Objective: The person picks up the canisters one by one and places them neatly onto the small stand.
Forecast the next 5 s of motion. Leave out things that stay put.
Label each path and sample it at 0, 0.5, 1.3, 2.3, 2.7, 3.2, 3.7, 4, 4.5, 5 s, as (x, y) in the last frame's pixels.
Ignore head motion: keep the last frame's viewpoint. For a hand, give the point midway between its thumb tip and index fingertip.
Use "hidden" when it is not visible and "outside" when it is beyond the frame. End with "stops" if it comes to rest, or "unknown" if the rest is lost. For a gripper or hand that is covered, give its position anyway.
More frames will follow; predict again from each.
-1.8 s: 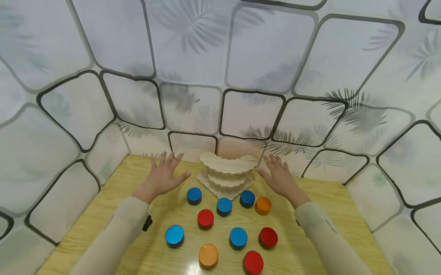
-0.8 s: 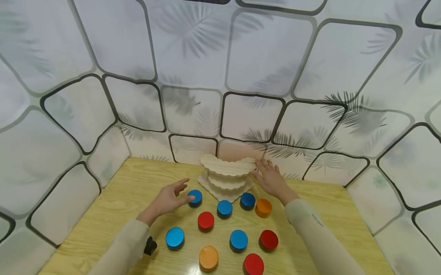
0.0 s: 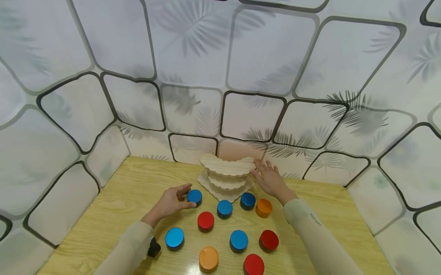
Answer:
blue metal canister: (195, 198) (195, 198) (195, 197) (197, 181) (204, 174) (214, 166) (222, 161) (228, 159) (236, 158) (243, 158)
left hand: (194, 194) (195, 195) (194, 195) (197, 180) (206, 173) (215, 165) (223, 160) (229, 159) (238, 158) (246, 159)

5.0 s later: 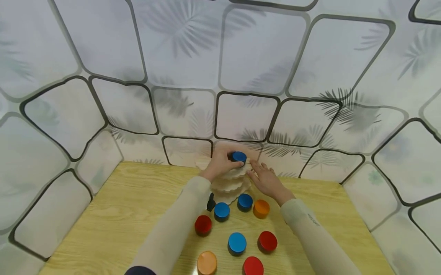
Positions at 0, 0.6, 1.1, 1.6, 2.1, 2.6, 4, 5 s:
left hand: (242, 160) (247, 159) (247, 159) (243, 156) (230, 158) (220, 173) (203, 208) (206, 218)

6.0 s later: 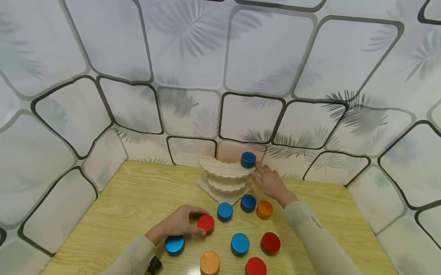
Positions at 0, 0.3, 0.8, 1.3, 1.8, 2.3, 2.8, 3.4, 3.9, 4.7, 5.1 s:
red metal canister: (206, 225) (206, 224) (207, 217) (207, 198) (212, 185) (219, 176) (218, 170) (225, 165) (231, 163) (235, 162) (236, 163)
left hand: (208, 222) (208, 221) (210, 215) (209, 196) (214, 183) (221, 174) (222, 169) (228, 164) (234, 162) (238, 162) (239, 163)

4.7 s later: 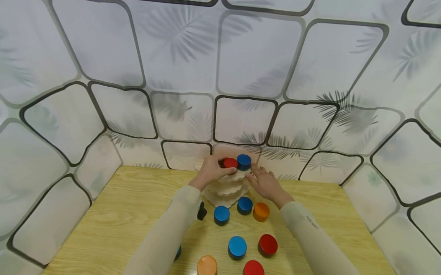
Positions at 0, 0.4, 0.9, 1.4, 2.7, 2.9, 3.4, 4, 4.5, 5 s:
left hand: (234, 164) (234, 165) (235, 166) (235, 166) (206, 180) (202, 188) (192, 206) (183, 225) (176, 238) (175, 242)

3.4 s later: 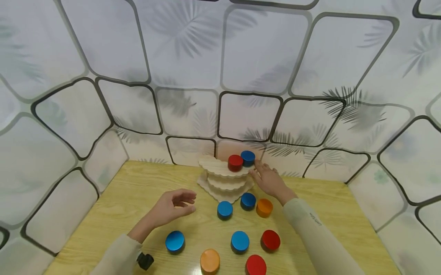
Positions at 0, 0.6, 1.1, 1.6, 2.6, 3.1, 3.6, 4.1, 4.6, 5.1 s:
blue metal canister: (175, 242) (175, 242) (175, 242) (175, 242) (175, 241) (178, 228) (186, 204) (196, 187) (201, 175) (208, 168)
left hand: (196, 200) (187, 219) (180, 231) (179, 236) (179, 236) (181, 223) (189, 201) (199, 184) (204, 172) (211, 165)

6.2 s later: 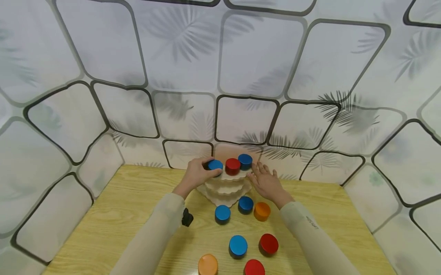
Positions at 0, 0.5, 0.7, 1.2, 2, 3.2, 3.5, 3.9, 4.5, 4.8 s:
left hand: (218, 163) (219, 162) (219, 162) (219, 161) (220, 162) (214, 162) (208, 167) (209, 184) (219, 201) (221, 205)

